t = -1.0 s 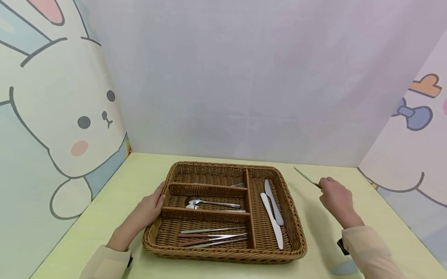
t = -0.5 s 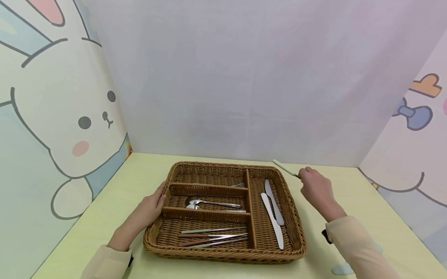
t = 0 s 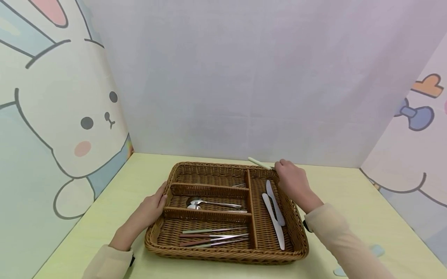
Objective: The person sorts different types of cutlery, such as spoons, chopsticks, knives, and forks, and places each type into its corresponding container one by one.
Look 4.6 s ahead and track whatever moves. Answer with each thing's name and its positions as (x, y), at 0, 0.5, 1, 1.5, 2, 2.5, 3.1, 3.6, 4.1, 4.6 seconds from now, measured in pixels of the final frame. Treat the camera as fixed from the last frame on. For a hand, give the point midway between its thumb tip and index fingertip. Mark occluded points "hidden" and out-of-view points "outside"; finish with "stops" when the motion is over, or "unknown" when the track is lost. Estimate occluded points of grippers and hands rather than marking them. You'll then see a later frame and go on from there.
fork with pale green handle: (270, 168) (248, 171) (233, 177) (225, 182) (218, 183) stops
right hand: (284, 178) (259, 175) (241, 180) (231, 183) (225, 186) (226, 188) (229, 186) (236, 180) (251, 178) (274, 178)

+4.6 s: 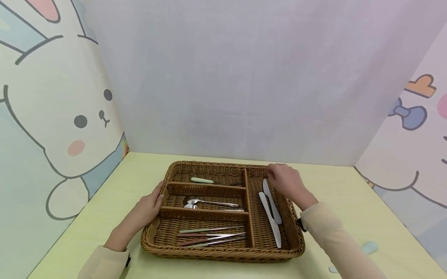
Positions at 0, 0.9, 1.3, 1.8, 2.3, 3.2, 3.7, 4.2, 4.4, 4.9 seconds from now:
light blue plastic knife: (365, 250) (365, 250) (365, 250) (365, 250) (348, 256) (336, 242) (330, 221) (319, 207) (314, 202) (298, 196)
right hand: (271, 177) (319, 207) (334, 228) (356, 249) (366, 257) (355, 254) (343, 234) (327, 215) (320, 209) (301, 200)

